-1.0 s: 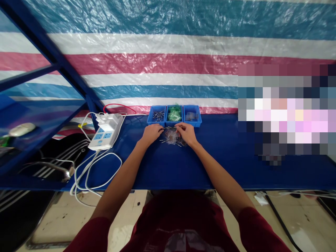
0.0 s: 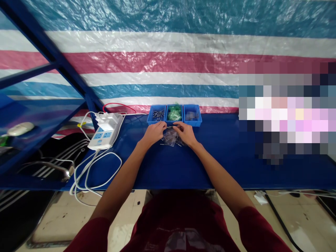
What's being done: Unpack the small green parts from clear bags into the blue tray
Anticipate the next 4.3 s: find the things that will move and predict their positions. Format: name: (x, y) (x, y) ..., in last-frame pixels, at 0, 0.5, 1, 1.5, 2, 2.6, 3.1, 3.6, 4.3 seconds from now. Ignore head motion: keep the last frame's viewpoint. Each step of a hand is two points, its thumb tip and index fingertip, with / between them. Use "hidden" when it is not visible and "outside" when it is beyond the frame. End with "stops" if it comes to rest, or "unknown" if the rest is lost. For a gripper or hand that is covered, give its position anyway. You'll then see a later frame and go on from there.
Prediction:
left hand: (164, 127)/(166, 129) (166, 126)/(168, 129) (169, 126)/(169, 127) (170, 126)/(169, 128) (169, 124)/(168, 126) (168, 123)/(167, 124) (170, 124)/(170, 124) (172, 126)/(170, 123) (171, 124)/(170, 126)

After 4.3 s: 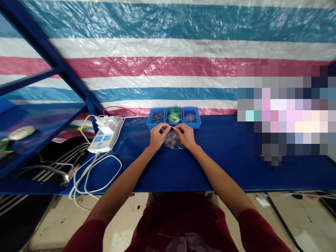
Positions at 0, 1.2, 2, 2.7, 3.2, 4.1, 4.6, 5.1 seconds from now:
left hand: (171, 127)/(170, 128) (163, 120)/(164, 119) (170, 147)/(171, 132) (171, 140)/(171, 130) (167, 142)/(166, 132) (167, 141)/(168, 136) (167, 139)/(168, 133) (172, 125)/(172, 127)
right hand: (174, 128)/(174, 131) (178, 125)/(176, 125) (175, 150)/(172, 135) (174, 142)/(172, 132) (176, 141)/(179, 138) (177, 139)/(178, 139) (177, 136)/(178, 137) (175, 121)/(173, 123)

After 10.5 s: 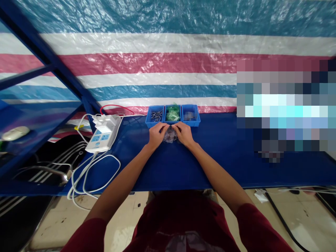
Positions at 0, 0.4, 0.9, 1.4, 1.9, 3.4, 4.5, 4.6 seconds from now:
left hand: (169, 125)/(169, 128) (169, 125)/(169, 126) (167, 123)/(165, 125) (167, 124)/(170, 123) (169, 125)/(168, 124) (168, 124)/(166, 121) (161, 120)/(161, 118) (162, 122)/(164, 121)
right hand: (172, 126)/(171, 129) (172, 125)/(172, 130) (175, 123)/(174, 128) (176, 123)/(174, 128) (171, 126)/(170, 129) (171, 127)/(169, 126) (171, 129)/(169, 129) (169, 133)/(169, 130)

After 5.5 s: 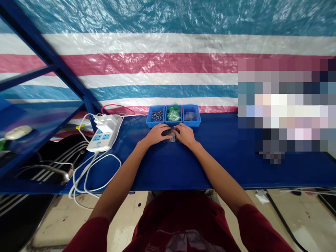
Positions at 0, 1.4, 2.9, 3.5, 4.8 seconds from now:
small clear plastic bag: hidden (170, 128) (172, 127) (171, 128) (187, 114)
left hand: (172, 137)/(172, 130) (170, 125)/(167, 125) (170, 126)/(170, 125) (170, 125)/(169, 126) (164, 123)/(165, 125)
right hand: (174, 131)/(174, 130) (173, 128)/(171, 129) (175, 124)/(173, 124) (174, 124)/(172, 125) (186, 116)/(184, 117)

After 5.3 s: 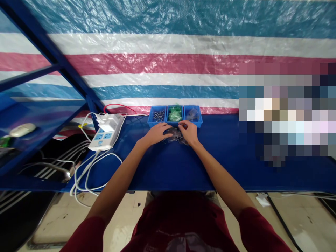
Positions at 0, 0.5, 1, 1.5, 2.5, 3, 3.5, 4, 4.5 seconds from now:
left hand: (172, 135)/(172, 129) (171, 132)/(171, 130) (170, 131)/(170, 131) (171, 128)/(171, 125) (172, 127)/(170, 127) (173, 127)/(170, 128) (173, 129)/(170, 131) (172, 128)/(170, 131) (169, 123)/(168, 130)
right hand: (179, 126)/(177, 125) (177, 131)/(176, 131) (177, 130)/(177, 131) (175, 126)/(173, 129) (175, 126)/(174, 126) (175, 126)/(174, 126) (175, 126)/(174, 128) (176, 126)/(175, 128) (173, 129)/(171, 122)

